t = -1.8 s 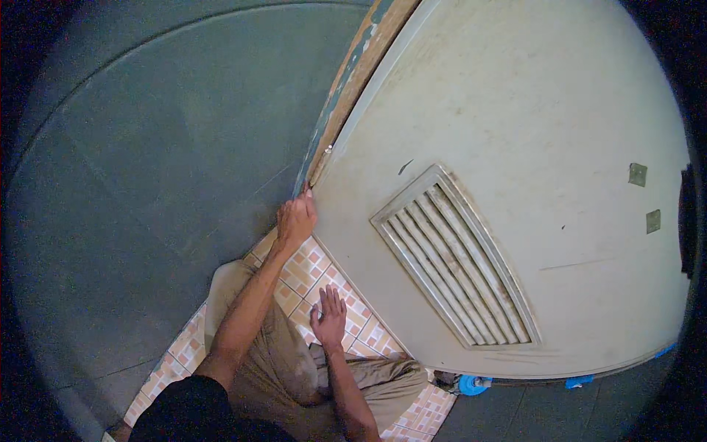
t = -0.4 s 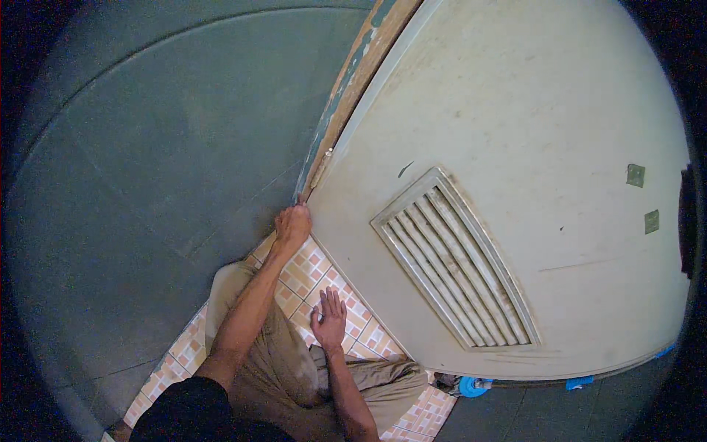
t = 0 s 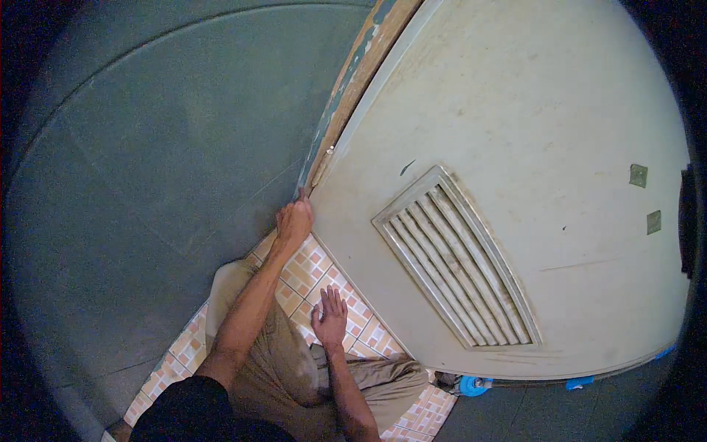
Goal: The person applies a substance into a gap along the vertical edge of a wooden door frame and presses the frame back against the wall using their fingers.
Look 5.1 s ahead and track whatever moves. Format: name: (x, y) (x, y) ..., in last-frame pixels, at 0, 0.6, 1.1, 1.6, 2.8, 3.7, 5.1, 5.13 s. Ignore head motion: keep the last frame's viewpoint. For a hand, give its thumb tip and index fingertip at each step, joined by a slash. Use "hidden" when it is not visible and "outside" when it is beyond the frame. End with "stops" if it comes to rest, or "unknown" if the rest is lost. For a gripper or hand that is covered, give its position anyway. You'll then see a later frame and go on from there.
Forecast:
left hand: (308, 200)/(302, 199) (309, 200)/(303, 196) (308, 199)/(302, 215) (311, 200)/(306, 203) (311, 197)/(308, 209) stops

